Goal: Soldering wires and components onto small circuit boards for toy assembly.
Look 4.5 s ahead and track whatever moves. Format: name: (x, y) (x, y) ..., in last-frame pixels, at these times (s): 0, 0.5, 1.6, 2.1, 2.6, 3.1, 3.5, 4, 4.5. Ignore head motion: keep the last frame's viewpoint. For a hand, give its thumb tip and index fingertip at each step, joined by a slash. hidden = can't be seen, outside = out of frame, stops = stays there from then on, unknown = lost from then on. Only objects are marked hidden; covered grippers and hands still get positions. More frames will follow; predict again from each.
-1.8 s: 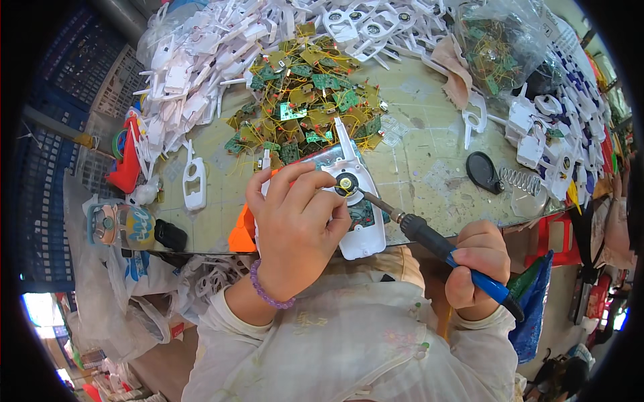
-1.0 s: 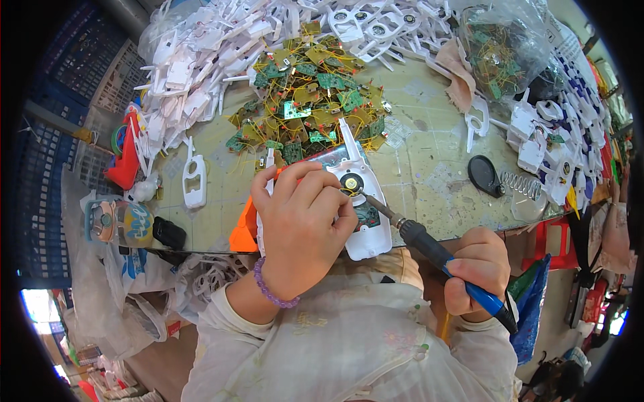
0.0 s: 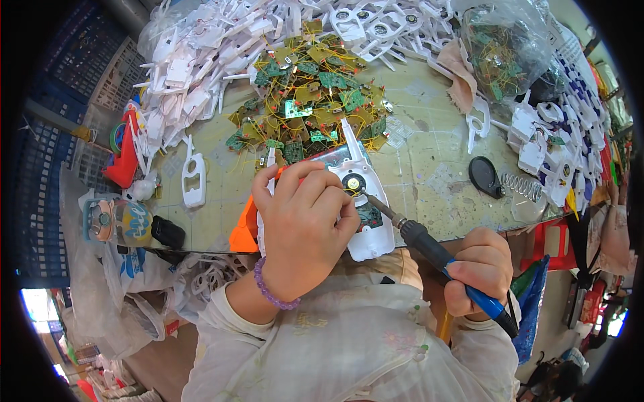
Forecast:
blue and black soldering iron: (438, 253) (434, 255) (583, 248) (550, 201) (533, 192) stops
white toy front shell with speaker: (363, 203) (364, 204) (359, 200) (359, 200) (359, 200) (366, 191) (314, 212) (277, 241) (289, 243)
white toy back shell: (262, 226) (262, 226) hidden (286, 241) (279, 238) (283, 242) (282, 240) (284, 198) (286, 202)
small green circuit board with wires: hidden hidden hidden (297, 206) (297, 206) (303, 215) (287, 216) (291, 203) (295, 192)
left hand: (340, 202)/(338, 205) (342, 203)/(340, 205) (336, 203)/(335, 184) (276, 201)/(268, 174) (264, 211)/(271, 190) (284, 215)/(297, 186) (264, 237)/(273, 225) (247, 197)/(248, 182) (280, 176)/(290, 172)
right hand: (439, 286)/(453, 268) (435, 286)/(450, 271) (594, 264)/(592, 261) (557, 194)/(557, 194) (536, 200)/(537, 201) (365, 245)/(374, 219) (335, 245)/(312, 241) (295, 269)/(266, 255) (307, 288)/(292, 257)

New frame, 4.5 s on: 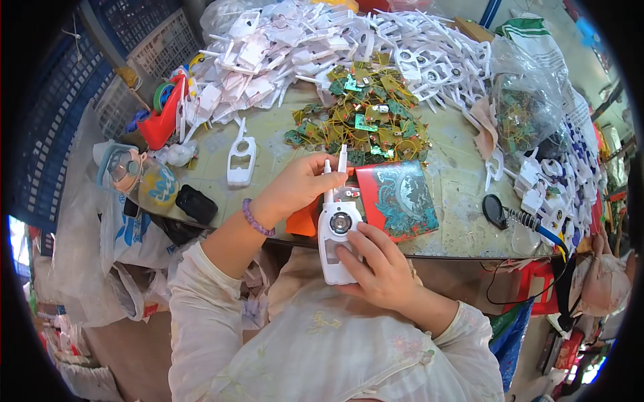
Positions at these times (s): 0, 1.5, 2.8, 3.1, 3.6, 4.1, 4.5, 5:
white toy front shell with speaker: (340, 236) (325, 209) hidden hidden hidden hidden hidden hidden
white toy back shell: (346, 198) (312, 217) hidden hidden hidden hidden hidden hidden
white toy back shell: hidden hidden hidden hidden (237, 37) (299, 129) (336, 208) (342, 209)
left hand: (344, 175)/(349, 175) (326, 166)/(335, 168) (209, 251)/(186, 250) (232, 194)/(225, 184) (224, 59)/(216, 60) (239, 101)/(243, 111) (324, 160)/(324, 151) (299, 184)/(299, 149)
right hand: (345, 281)/(345, 247) (327, 262)/(339, 223) (410, 289)/(414, 283) (432, 254)/(439, 247) (436, 241)/(440, 235) (453, 231)/(454, 226) (438, 153)/(438, 146) (420, 104)/(417, 98)

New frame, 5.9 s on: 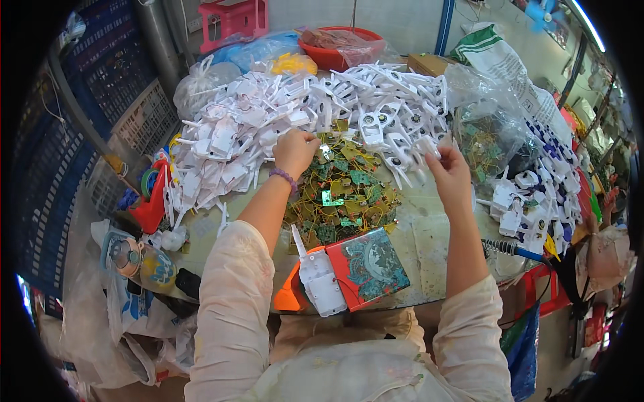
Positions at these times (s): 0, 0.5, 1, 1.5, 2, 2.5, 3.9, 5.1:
white toy front shell with speaker: (431, 147) (426, 244) (421, 253) stops
small green circuit board with wires: (324, 151) (323, 163) (350, 186) (356, 179) (367, 235) (366, 265) stops
left hand: (319, 139)/(310, 136) (320, 136)/(319, 132) (340, 159)/(339, 156) (344, 190)/(340, 173) (349, 242)/(347, 227) (351, 296)/(359, 287) (349, 283)/(348, 276) (338, 289)/(341, 282)
right hand: (426, 160)/(431, 155) (420, 275)/(436, 268) (351, 191)/(361, 182) (368, 179)/(372, 177) (374, 241)/(376, 219) (381, 257)/(386, 244) (365, 312)/(367, 306) (463, 271)/(472, 270)

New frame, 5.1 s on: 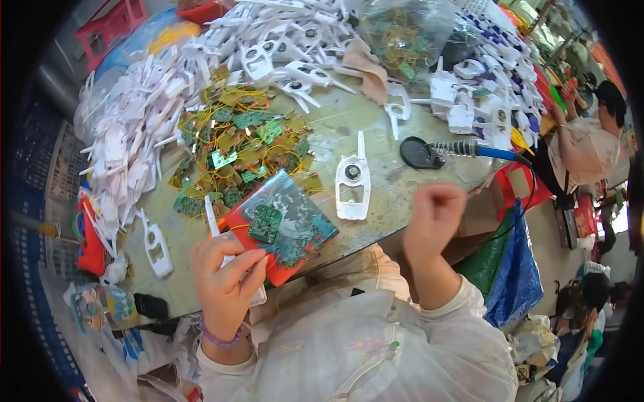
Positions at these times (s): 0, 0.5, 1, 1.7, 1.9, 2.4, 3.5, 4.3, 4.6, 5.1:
blue and black soldering iron: (471, 150) (526, 159) (446, 216) (402, 226) (395, 230) (373, 245) (350, 265) (351, 268) stops
white toy back shell: (231, 258) (237, 257) (244, 269) (239, 260) stops
right hand: (416, 193)/(428, 190) (539, 163)/(544, 155) (499, 235)/(482, 215) (456, 241)/(442, 219) (448, 245)/(438, 220) (435, 261)/(418, 238) (398, 307)/(395, 272) (397, 301)/(392, 273) (391, 310)/(390, 282) (387, 307)/(390, 281)

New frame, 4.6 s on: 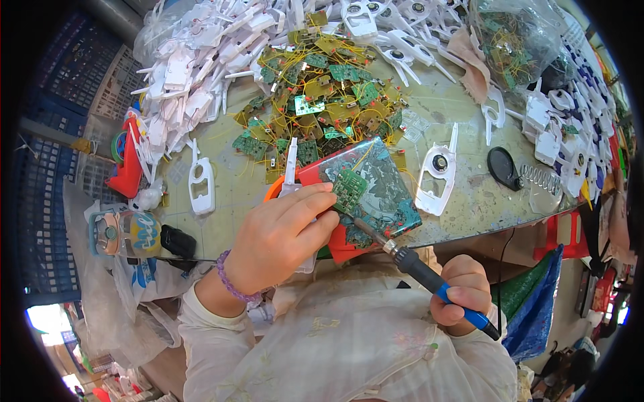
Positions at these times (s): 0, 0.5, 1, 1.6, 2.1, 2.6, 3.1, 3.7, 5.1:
blue and black soldering iron: (422, 272) (422, 272) (428, 269) (422, 269) (424, 270) (425, 271) (426, 271) (456, 257) (460, 262)
right hand: (441, 321)/(450, 292) (438, 317)/(450, 291) (453, 322)/(458, 289) (446, 321)/(451, 288) (447, 320)/(452, 288) (448, 322)/(452, 289) (451, 322)/(455, 289) (482, 308)/(484, 274) (488, 308)/(489, 275)

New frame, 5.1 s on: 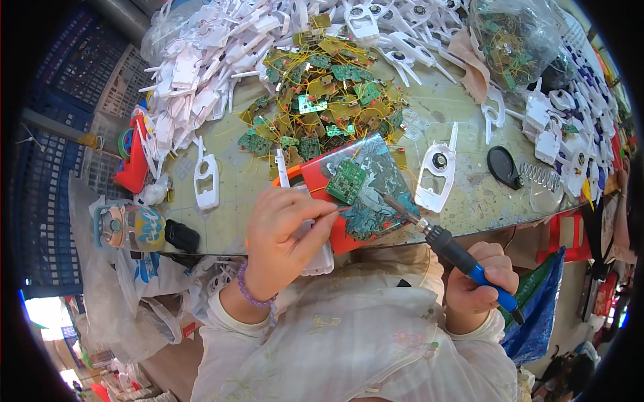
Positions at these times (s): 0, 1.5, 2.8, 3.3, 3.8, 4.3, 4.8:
blue and black soldering iron: (458, 255) (449, 232) (431, 252) (472, 233) (589, 234) (552, 181) (552, 181)
white toy front shell with speaker: (437, 172) (437, 172) (437, 172) (437, 172) (437, 172) (437, 172) (454, 157)
left hand: (329, 225)/(331, 212) (333, 215)/(338, 205) (332, 212)/(338, 201) (334, 212)/(339, 203) (331, 206)/(331, 200) (345, 200)/(335, 182) (344, 182)/(328, 149)
right hand: (486, 302)/(487, 269) (479, 278)/(473, 251) (446, 312)/(453, 281) (492, 290)/(496, 257) (603, 247)/(599, 240) (545, 198)/(547, 199) (440, 207)/(446, 197)

